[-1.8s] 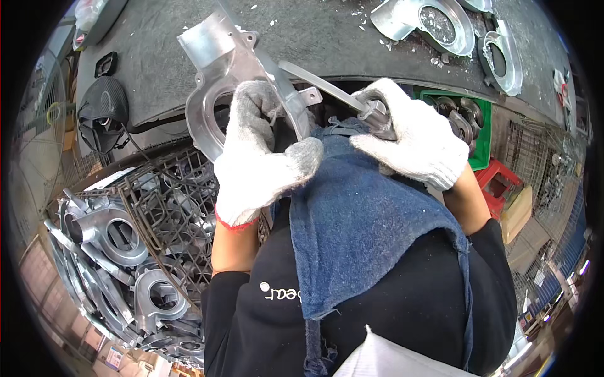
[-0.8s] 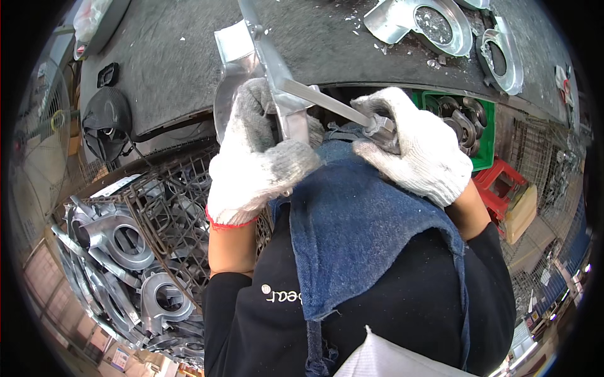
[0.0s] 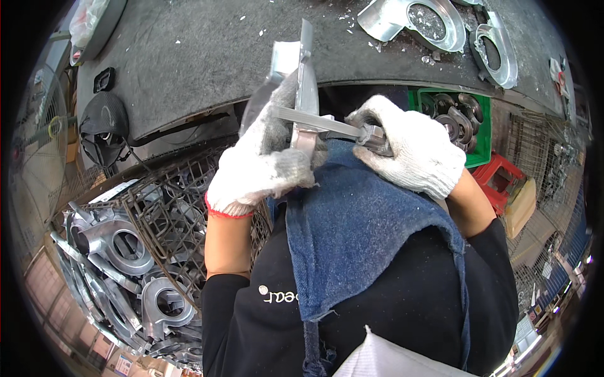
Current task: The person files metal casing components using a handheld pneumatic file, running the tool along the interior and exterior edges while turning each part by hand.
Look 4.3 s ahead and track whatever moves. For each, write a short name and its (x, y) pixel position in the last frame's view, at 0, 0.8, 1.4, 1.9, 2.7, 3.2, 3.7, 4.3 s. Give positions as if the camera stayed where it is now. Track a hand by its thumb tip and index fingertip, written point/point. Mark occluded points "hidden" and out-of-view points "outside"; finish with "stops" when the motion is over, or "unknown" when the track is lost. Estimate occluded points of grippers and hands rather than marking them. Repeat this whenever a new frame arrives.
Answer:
pneumatic file: (361, 134) (326, 122) (325, 112) (321, 113) (323, 53) (319, 80) (308, 91) (337, 64)
silver ring-shaped metal casing: (297, 99) (294, 111) (294, 114) (292, 116) (284, 117) (286, 119) (281, 126) (276, 119)
left hand: (306, 148)/(280, 89) (292, 156)/(299, 120) (291, 149)/(293, 119) (297, 149)/(280, 110) (274, 112)/(295, 114) (287, 162)/(273, 124) (274, 186)/(272, 139) (262, 176)/(281, 130)
right hand: (361, 149)/(361, 115) (346, 133)/(342, 114) (341, 119)/(340, 105) (346, 123)/(339, 110) (336, 62)/(330, 36) (332, 95)/(325, 71) (317, 118)/(314, 98) (357, 66)/(361, 56)

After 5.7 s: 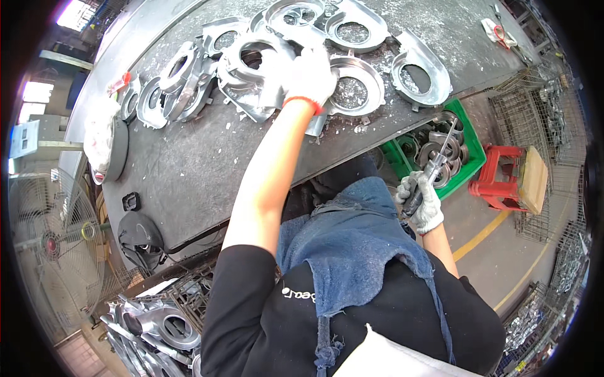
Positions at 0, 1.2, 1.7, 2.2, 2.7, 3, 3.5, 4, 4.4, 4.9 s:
pneumatic file: (433, 170) (363, 150) (281, 194) (282, 218) (278, 210) (277, 222) (279, 220) (270, 209) (264, 183) (266, 185)
silver ring-shaped metal casing: (262, 68) (266, 86) stops
silver ring-shaped metal casing: (347, 92) (165, 174) (199, 211) (198, 215) (211, 215) (228, 202) (233, 198) (243, 195) (252, 194) (254, 193)
left hand: (337, 69)/(329, 53) (155, 162)/(163, 161) (169, 226)/(178, 210) (169, 232)/(178, 211) (188, 241)/(187, 229) (185, 217)/(200, 198) (187, 215)/(208, 194) (197, 220)/(224, 193) (219, 220)/(223, 204) (216, 224)/(227, 204)
right hand: (422, 179)/(415, 177) (365, 191)/(369, 154) (299, 227)/(295, 189) (298, 234)/(301, 210) (291, 232)/(298, 206) (293, 239)/(294, 211) (293, 234)/(297, 207) (287, 228)/(297, 201) (280, 208)/(292, 184) (282, 206)/(293, 187)

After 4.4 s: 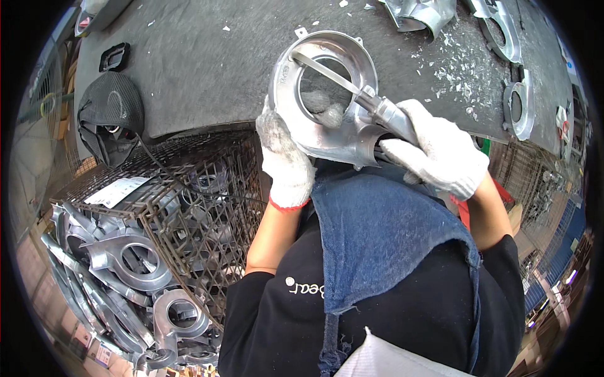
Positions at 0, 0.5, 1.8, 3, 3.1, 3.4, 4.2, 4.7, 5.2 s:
pneumatic file: (368, 99) (365, 101) (412, 104) (344, 103) (340, 107) (377, 55) (330, 100) (346, 48) (406, 70)
silver ring-shaped metal casing: (325, 100) (322, 97) (337, 29) (316, 47) (316, 52) (373, 22) (271, 54) (262, 58) (276, 35)
left hand: (267, 116)/(270, 94) (254, 119)/(274, 95) (332, 8)/outside (265, 73)/(249, 40) (255, 71)/(245, 34) outside outside outside outside
right hand: (388, 144)/(398, 120) (389, 143)/(392, 122) (425, 147)/(424, 141) (356, 126)/(363, 141) (350, 129)/(360, 146) (391, 80)/(405, 74) (353, 118)/(372, 132) (363, 66)/(380, 52) (421, 104)/(427, 76)

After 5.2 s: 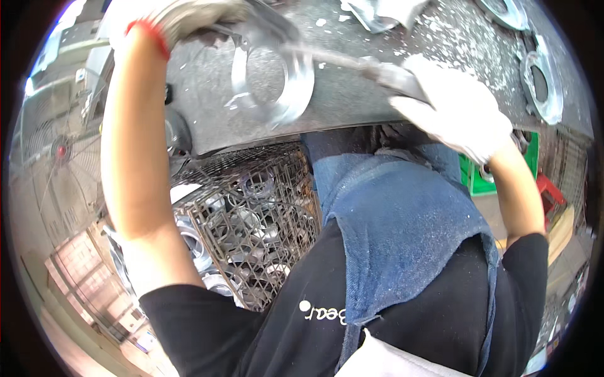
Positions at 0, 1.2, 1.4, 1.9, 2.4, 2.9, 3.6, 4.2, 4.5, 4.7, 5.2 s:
pneumatic file: (376, 71) (369, 129) (370, 132) (383, 122) (368, 135) (363, 133) (410, 124) (400, 137) (399, 137) (410, 104) (414, 124)
silver ring-shaped metal casing: (270, 68) (320, 91) (319, 91) (326, 90) (327, 91) (306, 106) (329, 114) (334, 117) (330, 128) (312, 145) (280, 128)
left hand: (222, 23)/(221, 21) (287, 143)/(307, 136) (293, 144)/(310, 141) (308, 147)/(321, 148) (302, 147)/(318, 151) (289, 164)/(302, 170) (336, 104)/(334, 82) (368, 126)/(356, 121) (362, 125)/(350, 118) (373, 148)/(357, 134) (338, 135)/(323, 110)
right hand: (396, 101)/(402, 70) (374, 166)/(391, 153) (375, 162)/(391, 152) (385, 153)/(403, 136) (372, 166)/(384, 169) (368, 159)/(384, 141) (413, 157)/(411, 145) (410, 168)/(408, 157) (409, 168)/(410, 161) (409, 140)/(427, 127) (413, 156)/(419, 138)

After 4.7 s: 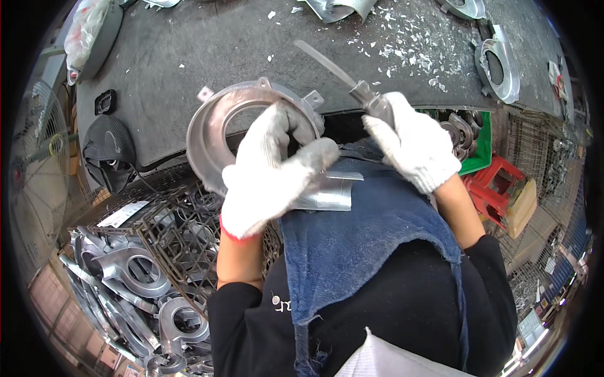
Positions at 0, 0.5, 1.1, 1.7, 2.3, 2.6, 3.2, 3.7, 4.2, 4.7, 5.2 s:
pneumatic file: (362, 92) (368, 111) (356, 136) (348, 149) (377, 140) (358, 151) (349, 135) (353, 164) (339, 113) (342, 137) (339, 149)
silver ring-shaped metal casing: (260, 141) (224, 125) (254, 111) (255, 112) (270, 126) (284, 127) (285, 126) (285, 123) (287, 120) (281, 126) (277, 133)
left hand: (327, 138)/(308, 125) (288, 127)/(270, 103) (303, 115)/(282, 71) (308, 127)/(274, 80) (287, 163)/(295, 116) (294, 181)/(291, 139) (283, 172)/(284, 129) (302, 182)/(304, 135) (301, 146)/(302, 134) (303, 166)/(301, 145) (291, 189)/(291, 168)
right hand: (364, 129)/(381, 115) (370, 144)/(374, 126) (364, 172)/(363, 149) (359, 183)/(357, 151) (374, 180)/(379, 141) (375, 185)/(372, 146) (362, 175)/(364, 136) (367, 193)/(364, 154) (353, 140)/(343, 85) (358, 164)/(342, 112) (350, 186)/(337, 149)

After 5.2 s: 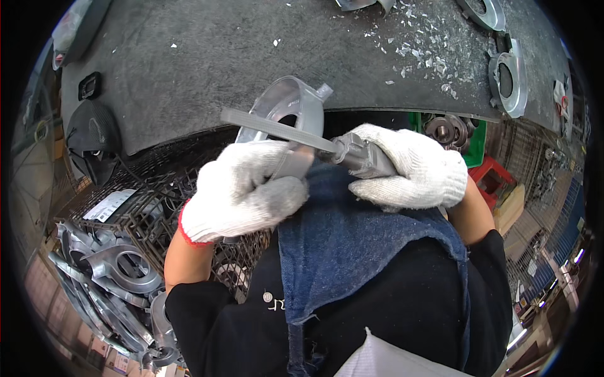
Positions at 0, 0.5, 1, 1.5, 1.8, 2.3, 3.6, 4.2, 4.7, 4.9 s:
pneumatic file: (347, 151) (352, 136) (380, 131) (375, 94) (355, 143) (365, 170) (379, 145) (393, 145) (387, 160) (389, 169)
silver ring-shaped metal casing: (282, 130) (283, 133) (289, 134) (291, 138) (286, 148) (293, 156) (254, 148) (271, 137) (269, 112) (262, 104)
left hand: (297, 194)/(295, 168) (303, 190)/(301, 168) (342, 184)/(344, 163) (348, 170)/(347, 155) (339, 192)/(337, 157) (312, 184)/(316, 138) (331, 178)/(324, 143) (356, 193)/(331, 109) (356, 172)/(351, 120) (348, 160)/(341, 105)
right hand: (357, 192)/(345, 150) (365, 161)/(352, 106) (378, 144)/(366, 103) (383, 112)/(372, 75) (371, 163)/(362, 120) (366, 196)/(364, 158) (379, 180)/(379, 133) (379, 185)/(386, 130) (378, 202)/(379, 150) (379, 208)/(381, 158)

